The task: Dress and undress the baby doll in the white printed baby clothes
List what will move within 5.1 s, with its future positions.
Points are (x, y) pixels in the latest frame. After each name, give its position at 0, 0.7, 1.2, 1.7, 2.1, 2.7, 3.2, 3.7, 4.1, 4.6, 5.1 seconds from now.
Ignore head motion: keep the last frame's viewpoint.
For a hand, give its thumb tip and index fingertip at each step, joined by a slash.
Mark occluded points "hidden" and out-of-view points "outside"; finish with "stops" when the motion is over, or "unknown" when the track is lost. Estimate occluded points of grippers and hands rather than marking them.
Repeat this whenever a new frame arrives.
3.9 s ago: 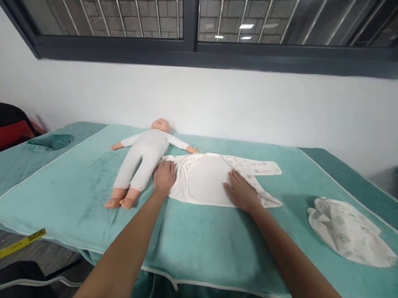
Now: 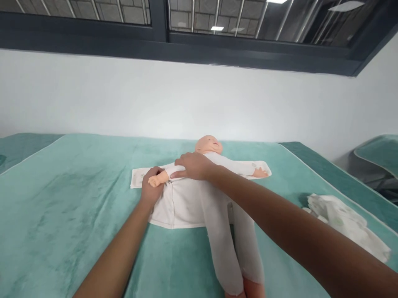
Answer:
baby doll: (223, 192) (224, 190) (224, 186) (223, 184) (220, 182) (208, 184) (203, 194) (201, 195) (203, 197) (193, 194) (188, 197)
white printed baby shirt: (190, 199) (187, 197) (186, 198) (187, 195) (185, 194) (177, 193) (190, 201) (190, 194) (191, 193) (214, 196) (214, 194)
left hand: (163, 179)/(165, 176) (159, 170)/(159, 173) (172, 173)/(173, 174) (171, 174)/(166, 178) (170, 171)/(168, 171) (172, 160)/(170, 169) (202, 181)/(205, 179) (195, 175)/(198, 167) (225, 167)/(224, 160) (221, 163)/(225, 161) (213, 162)/(219, 161)
right hand: (171, 177)/(179, 172) (179, 173)/(188, 170) (180, 168)/(183, 166) (240, 172)/(241, 188) (233, 167)/(225, 173) (222, 177)/(219, 171) (218, 181)/(213, 172) (218, 179)/(215, 170) (221, 182)/(212, 170) (228, 179)/(223, 172) (237, 170)/(234, 168)

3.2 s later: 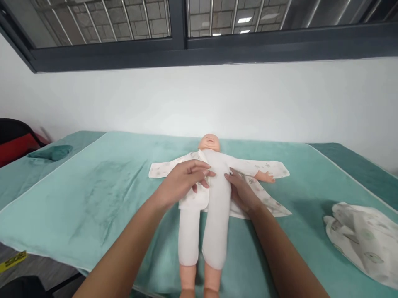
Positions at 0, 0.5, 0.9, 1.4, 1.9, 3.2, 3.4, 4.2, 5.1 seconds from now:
baby doll: (210, 186) (209, 187) (210, 188) (202, 185) (197, 187) (204, 187) stops
white printed baby shirt: (196, 189) (199, 186) (202, 185) (225, 192) (226, 190) (208, 179) (208, 180) (206, 179) (204, 174)
left hand: (205, 170)/(209, 170) (202, 167)/(206, 161) (232, 162)/(233, 157) (230, 160)/(235, 158) (223, 158)/(229, 158) (211, 153)/(215, 153) (222, 149)/(218, 150) (173, 170)/(178, 161) (156, 170)/(155, 159)
right hand: (224, 175)/(222, 168) (225, 174)/(224, 166) (227, 176)/(220, 165) (237, 176)/(233, 168) (248, 168)/(246, 166) (242, 202)/(227, 194) (241, 201)/(225, 193) (232, 173)/(234, 185) (228, 185)/(230, 178)

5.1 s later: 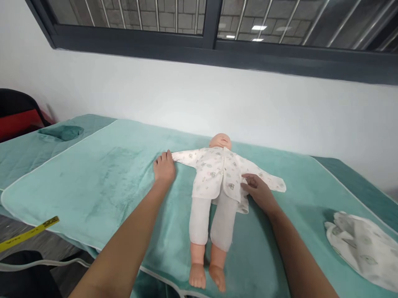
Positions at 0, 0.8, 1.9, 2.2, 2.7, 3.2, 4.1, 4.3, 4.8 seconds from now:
baby doll: (216, 182) (216, 182) (216, 182) (216, 182) (220, 183) (229, 184) stops
white printed baby shirt: (218, 171) (218, 171) (218, 173) (219, 174) (222, 174) (229, 175) (230, 177) (230, 178) (227, 177)
left hand: (170, 162)/(169, 152) (161, 165)/(160, 152) (165, 164)/(171, 163) (172, 169)/(177, 171) (200, 201)/(200, 189) (200, 193)/(203, 184) (199, 201)/(209, 194) (200, 206)/(206, 203) (201, 191)/(200, 184)
right hand: (241, 184)/(241, 178) (233, 200)/(229, 195) (256, 179)/(254, 177) (247, 190)/(247, 192) (238, 208)/(238, 199) (257, 203)/(252, 196) (255, 209)/(248, 198) (251, 212)/(245, 203) (255, 192)/(256, 184)

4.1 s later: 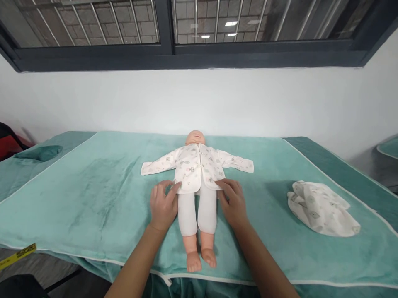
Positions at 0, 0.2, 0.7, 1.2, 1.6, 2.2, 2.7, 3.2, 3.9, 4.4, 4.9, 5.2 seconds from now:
left hand: (172, 193)/(180, 185) (173, 197)/(178, 194) (174, 184)/(175, 179) (186, 169)/(184, 161) (180, 170)/(176, 165) (169, 174)/(165, 170) (167, 174)/(164, 169) stops
right hand: (222, 191)/(215, 183) (219, 194)/(212, 187) (223, 176)/(225, 170) (214, 165)/(213, 156) (217, 165)/(217, 162) (243, 165)/(249, 165) (254, 157)/(254, 157) (245, 157)/(246, 150) (220, 179)/(220, 168) (206, 166)/(206, 168) (199, 144)/(202, 146) (199, 144)/(198, 148)

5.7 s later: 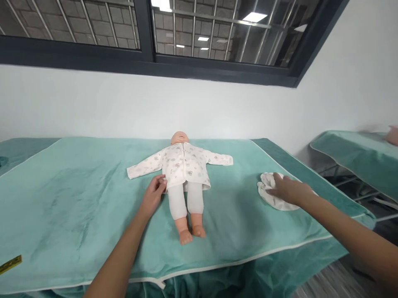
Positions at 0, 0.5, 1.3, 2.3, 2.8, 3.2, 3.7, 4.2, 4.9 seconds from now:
white printed baby pants: (279, 192) (202, 185) (149, 169) (181, 214) (174, 209) (177, 211) (182, 205) (191, 214) (188, 268)
left hand: (165, 181)/(165, 177) (177, 183)/(176, 175) (155, 149)/(157, 128) (190, 158)/(188, 151) (191, 154)/(184, 161) (177, 151)/(180, 150) (179, 169)/(181, 156) (174, 180)/(180, 160) (200, 238)/(204, 229)
right hand: (265, 190)/(268, 184) (216, 181)/(208, 171) (181, 169)/(174, 137) (176, 108)/(196, 131) (184, 138)/(186, 140) (181, 205)/(170, 198) (186, 167)/(178, 170) (197, 161)/(180, 172) (211, 240)/(203, 231)

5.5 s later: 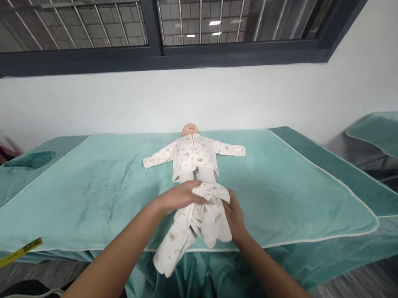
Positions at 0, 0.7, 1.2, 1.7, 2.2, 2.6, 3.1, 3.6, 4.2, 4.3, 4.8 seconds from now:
white printed baby pants: (198, 219) (201, 198) (199, 188) (197, 185) (193, 190) (192, 185) (194, 189) (194, 187) stops
left hand: (209, 202)/(216, 192) (209, 172)/(211, 169) (199, 163)/(197, 156) (199, 162)/(197, 156) (190, 163)/(191, 163) (198, 152)/(198, 151) (199, 166)/(200, 163) (199, 171)/(200, 168) (202, 169)/(202, 164) (202, 170)/(202, 166) (195, 155)/(196, 155)
right hand: (219, 196)/(218, 194) (214, 172)/(210, 170) (214, 168)/(212, 169) (215, 167)/(214, 170) (214, 170)/(212, 164) (196, 164)/(193, 162) (199, 161)/(197, 159) (202, 162)/(200, 158) (200, 165)/(195, 161) (201, 161)/(198, 159) (195, 175)/(189, 168)

